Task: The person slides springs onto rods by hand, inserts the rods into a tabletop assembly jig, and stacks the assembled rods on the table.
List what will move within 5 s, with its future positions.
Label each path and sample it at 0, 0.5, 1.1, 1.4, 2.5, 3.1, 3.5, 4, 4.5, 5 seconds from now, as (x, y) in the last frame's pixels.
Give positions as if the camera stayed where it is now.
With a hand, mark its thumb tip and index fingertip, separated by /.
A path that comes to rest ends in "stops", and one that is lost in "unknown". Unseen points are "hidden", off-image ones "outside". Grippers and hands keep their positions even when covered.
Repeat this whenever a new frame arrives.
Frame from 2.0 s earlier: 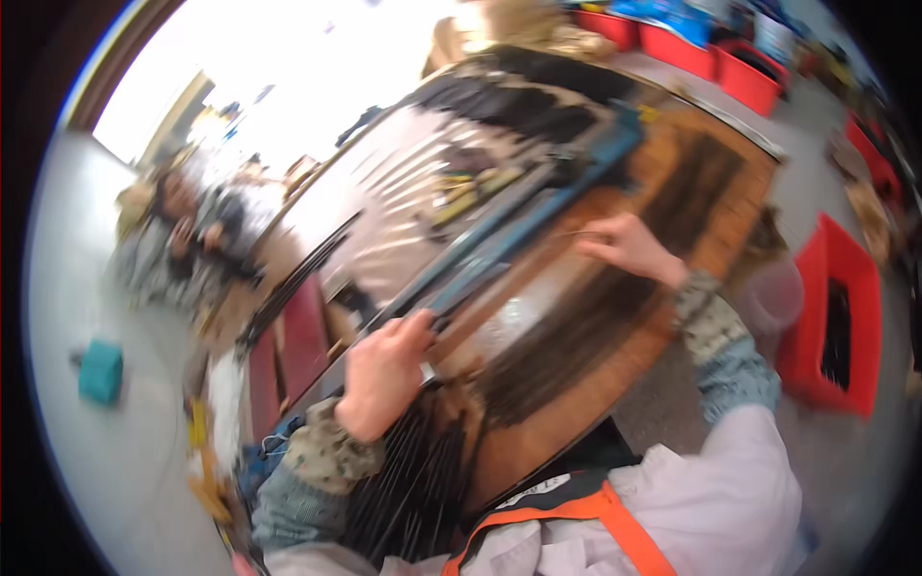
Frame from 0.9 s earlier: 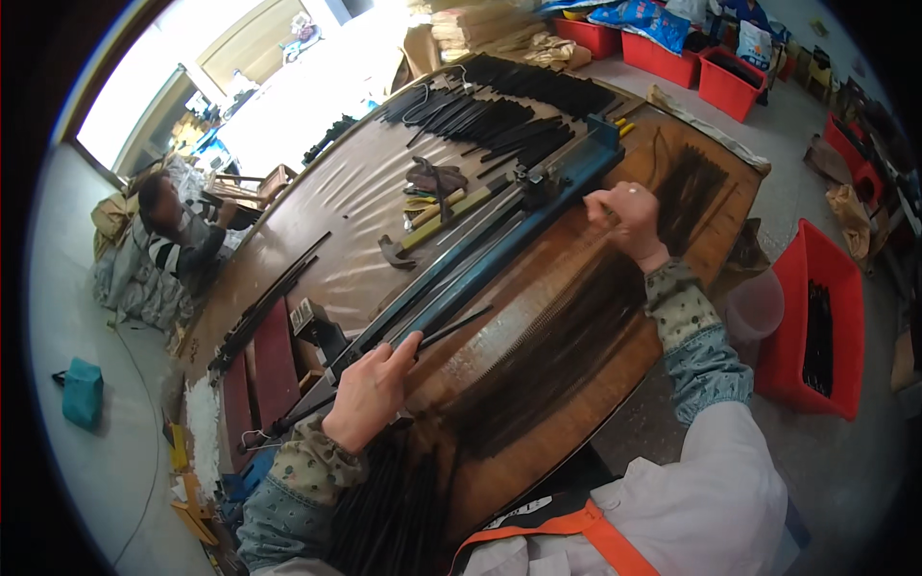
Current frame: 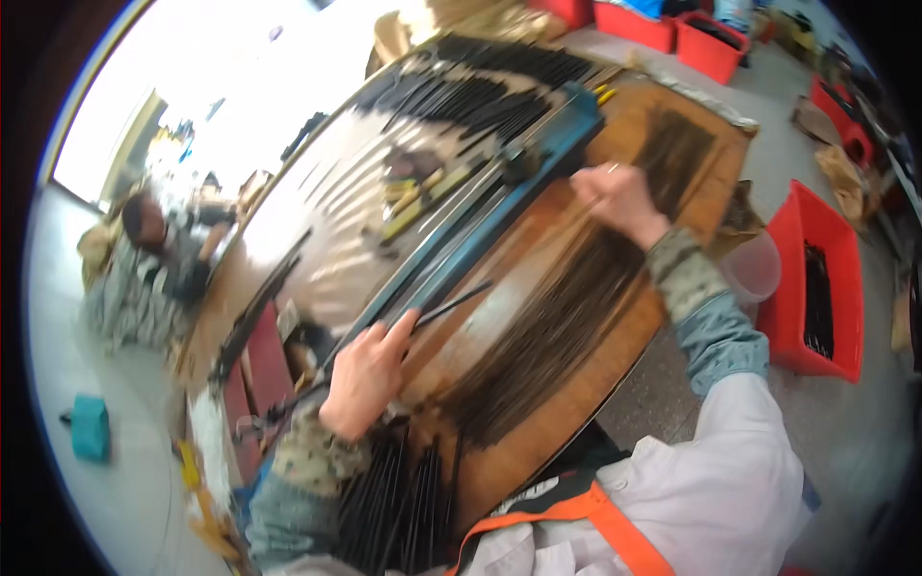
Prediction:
black rod with collar: (360, 357) (332, 375) (217, 438) (235, 499) (252, 461) (273, 433) (278, 422) (283, 419) (259, 410) (214, 373)
long thin coil spring: (555, 238) (489, 288) (247, 238) (225, 319) (353, 307) (402, 278) (389, 287) hidden hidden hidden
black jig lever handle: hidden (398, 356) (398, 356) (398, 356) (398, 356) (398, 356) (398, 356) (419, 352) (425, 332) (425, 332)
left hand: (407, 350)/(414, 311) (379, 364)/(393, 327) (224, 415)/(215, 403) (241, 477)/(231, 467) (280, 435)/(275, 426) (328, 368)/(325, 375) (329, 371)/(324, 378) (329, 369)/(325, 376) (276, 386)/(274, 382) (366, 455)/(361, 456)
right hand: (578, 187)/(577, 180) (486, 296)/(473, 274) (372, 307)/(371, 304) (317, 361)/(323, 356) (450, 214)/(450, 216) (472, 203)/(478, 200) (453, 266)/(420, 257) (439, 343)/(424, 338) (475, 381)/(469, 370) (454, 377)/(463, 376)

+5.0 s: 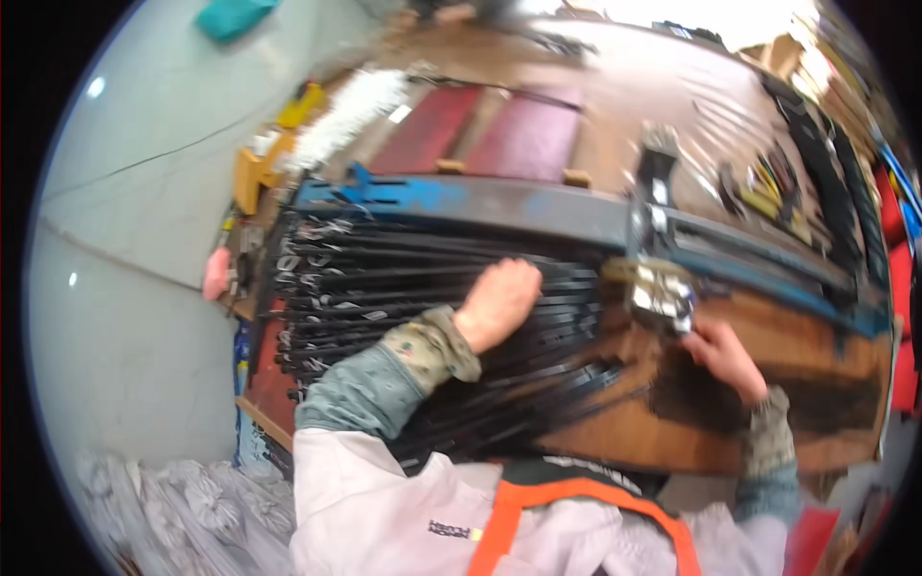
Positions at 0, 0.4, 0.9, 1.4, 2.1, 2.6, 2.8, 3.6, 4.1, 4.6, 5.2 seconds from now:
black rod with collar: hidden (479, 325) (559, 349) (598, 349) (746, 282) (740, 273) (732, 268) (602, 225) (468, 169) (366, 188) (458, 171)
long thin coil spring: hidden (784, 385) (801, 403) (809, 396) (816, 389) (819, 371) (817, 356) (760, 310) (705, 181) (608, 58) (727, 228)
left hand: (533, 293)/(527, 289) (592, 355)/(590, 345) (618, 370)/(642, 345) (661, 376)/(686, 359) (747, 317)/(769, 311) (753, 299)/(772, 291) (748, 293)/(766, 286) (634, 253)/(675, 244) (546, 160)/(556, 147) (408, 169)/(406, 155) (550, 189)/(545, 179)
right hand: (684, 339)/(682, 344) (682, 363)/(682, 360) (712, 371)/(723, 354) (723, 395)/(744, 371) (790, 355)/(802, 330) (860, 377)/(865, 378) (842, 357)/(849, 350) (757, 314)/(768, 297) (772, 278)/(775, 257) (629, 186)/(630, 181) (797, 256)/(797, 255)

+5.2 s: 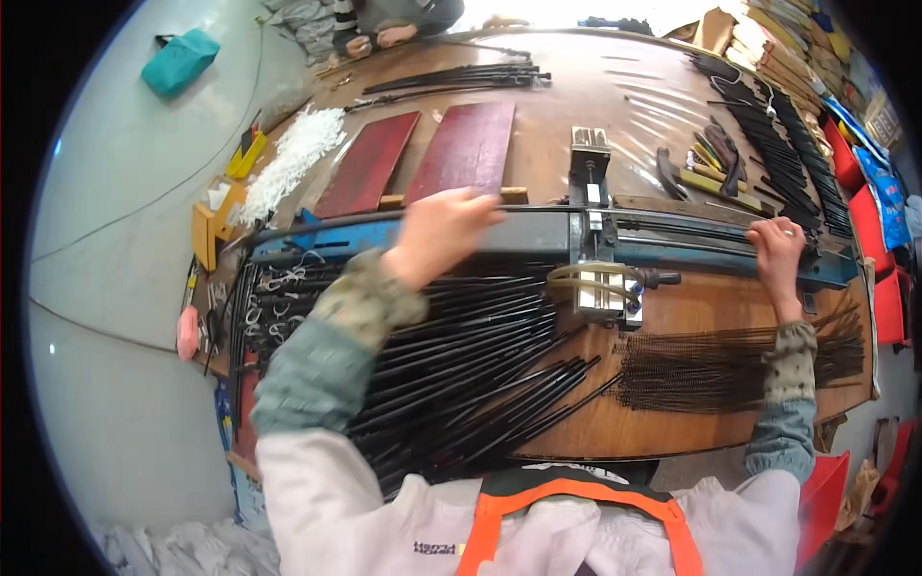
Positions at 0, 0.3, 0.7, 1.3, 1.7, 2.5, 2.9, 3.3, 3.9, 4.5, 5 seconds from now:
black rod with collar: (403, 215) (444, 212) (447, 217) (479, 211) (464, 206) (443, 132) hidden hidden hidden hidden hidden
black rod with collar: hidden hidden hidden hidden hidden hidden (434, 305) (502, 368) (630, 277) (692, 273) (686, 270)
long thin coil spring: (677, 223) (695, 233) (693, 231) hidden hidden hidden hidden hidden hidden hidden hidden
long thin coil spring: hidden hidden hidden hidden hidden hidden hidden (743, 373) (774, 347) (793, 343) (796, 336)
left hand: (495, 218)/(490, 208) (551, 218)/(534, 218) (564, 223)/(551, 217) (564, 218)/(550, 219) (570, 223)/(562, 223) (491, 307)/(484, 297) (481, 310)/(471, 306) (573, 378)/(577, 363) (657, 302)/(675, 289) (717, 309)/(745, 292) (703, 294)/(732, 274)
right hand: (752, 234)/(752, 233) (760, 242)/(764, 244) (758, 239)/(762, 241) (689, 304)/(691, 282) (672, 300)/(670, 284) (641, 336)/(644, 325) (647, 341)/(648, 337) (643, 374)/(645, 365) (747, 333)/(761, 306) (810, 320)/(817, 312) (820, 322)/(828, 316)

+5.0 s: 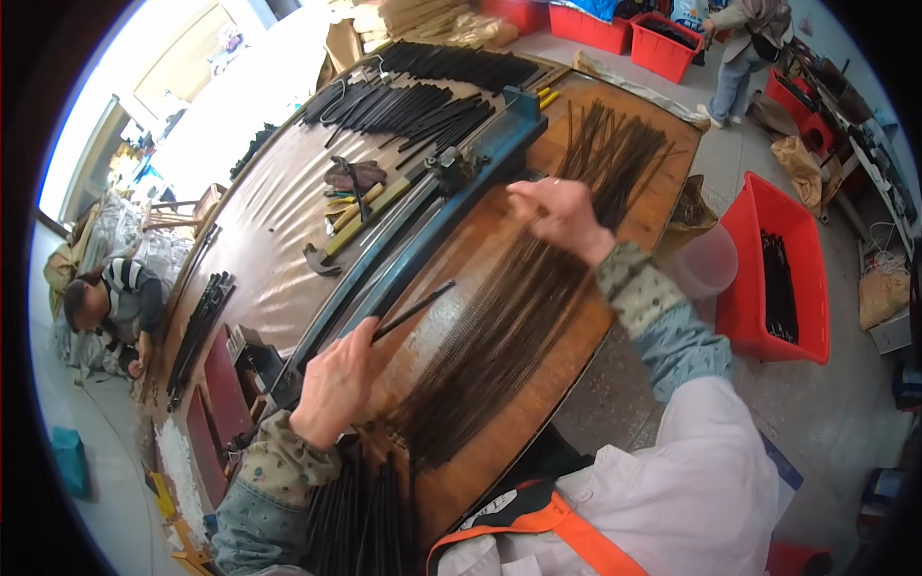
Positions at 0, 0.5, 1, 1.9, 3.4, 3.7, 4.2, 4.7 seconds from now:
black rod with collar: (329, 367) (256, 412) (241, 459) (197, 516) (233, 465) (236, 455) (255, 422) (227, 456)
long thin coil spring: (504, 245) (387, 274) (361, 345) (185, 319) (343, 295) hidden hidden hidden
left hand: (371, 351)/(368, 313) (278, 379)/(279, 349) (270, 436)/(267, 408) (198, 485)/(188, 475) (277, 399)/(275, 405) (278, 394)/(280, 402) (267, 404)/(266, 398) (237, 435)/(231, 421)
right hand: (514, 199)/(513, 187) (451, 297)/(433, 262) (398, 320)/(383, 310) (257, 387)/(257, 380) (411, 217)/(410, 215) (394, 335)/(376, 333) (361, 383)/(348, 361) (405, 416)/(403, 399)

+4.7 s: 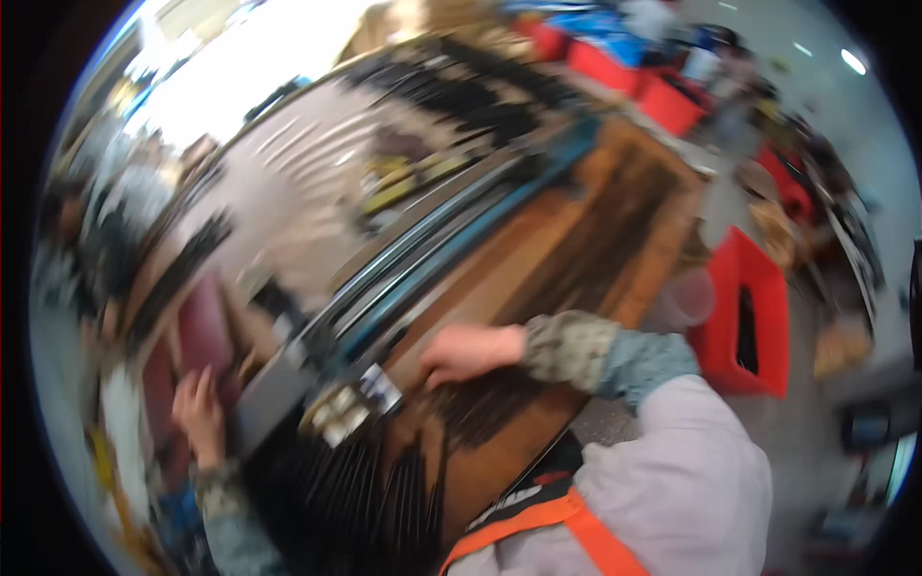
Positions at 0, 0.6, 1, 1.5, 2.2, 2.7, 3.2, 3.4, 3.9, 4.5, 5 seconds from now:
black rod with collar: (194, 410) (158, 356) hidden hidden hidden hidden hidden hidden hidden hidden hidden
black rod with collar: hidden hidden (277, 503) (305, 520) (308, 444) (384, 318) (315, 352) (275, 373) (231, 471) (160, 494) (168, 499)
long thin coil spring: hidden hidden hidden hidden (527, 289) (592, 227) (535, 248) (489, 268) (346, 244) (183, 226) (223, 312)
left hand: (209, 385)/(205, 367) (309, 453)/(297, 453) (309, 458)/(298, 457) (398, 451)/(383, 433) (386, 400)/(393, 365) (444, 301)/(447, 280) (402, 320)/(419, 287) (357, 339)/(374, 303) (306, 403)/(305, 364) (163, 465)/(152, 451) (167, 461)/(157, 444)
right hand: (433, 390)/(431, 372) (434, 385)/(437, 371) (441, 373)/(448, 372) (455, 394)/(455, 387) (529, 278)/(515, 246) (587, 213)/(585, 186) (527, 233)/(523, 206) (476, 268)/(461, 236) (440, 280)/(419, 260) (280, 323)/(278, 315) (353, 251)/(350, 253)

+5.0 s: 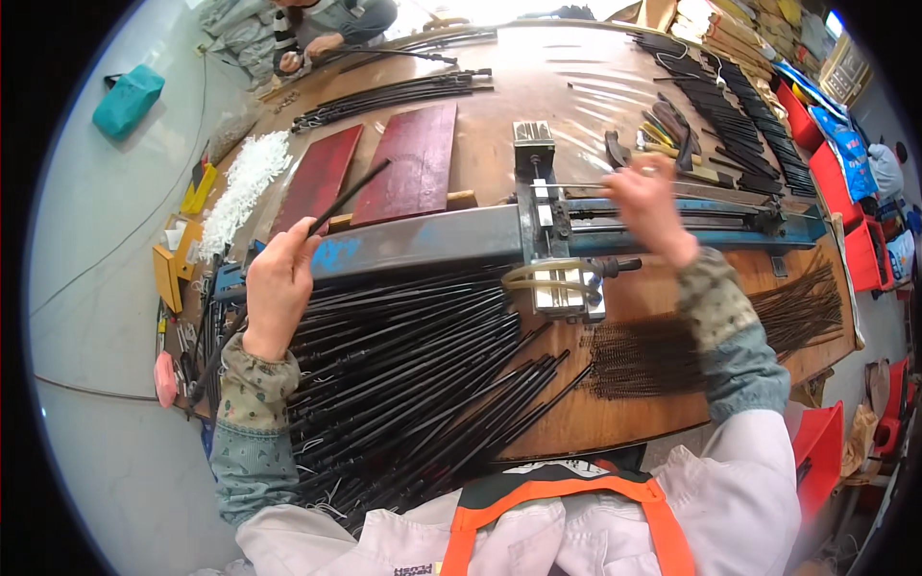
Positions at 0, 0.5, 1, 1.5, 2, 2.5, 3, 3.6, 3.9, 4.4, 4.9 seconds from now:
black rod with collar: (278, 274) (390, 222) (396, 224) (412, 225) (383, 195) (370, 152) hidden hidden hidden hidden hidden
black rod with collar: hidden hidden hidden hidden hidden hidden (409, 403) (409, 390) (427, 398) (460, 358) (555, 237)
long thin coil spring: (483, 156) (652, 205) (652, 212) hidden hidden hidden hidden hidden hidden hidden hidden
long thin coil spring: hidden hidden hidden hidden hidden hidden (713, 319) (723, 305) (736, 314) (729, 333) (744, 289)
left hand: (313, 240)/(314, 219) (504, 214)/(484, 214) (505, 215)/(484, 218) (495, 216)/(482, 219) (437, 194)/(432, 192) (464, 315)/(462, 310) (489, 382)/(495, 359) (499, 373)/(511, 342) (515, 382)/(532, 347) (527, 367)/(546, 348) (613, 255)/(649, 234)
right hand: (608, 188)/(606, 188) (726, 208)/(729, 207) (728, 214)/(724, 203) (630, 283)/(626, 257) (604, 351)/(610, 326) (599, 316)/(594, 303) (593, 332)/(596, 331) (607, 322)/(617, 338) (635, 334)/(633, 327) (608, 367)/(614, 325) (703, 264)/(721, 234)

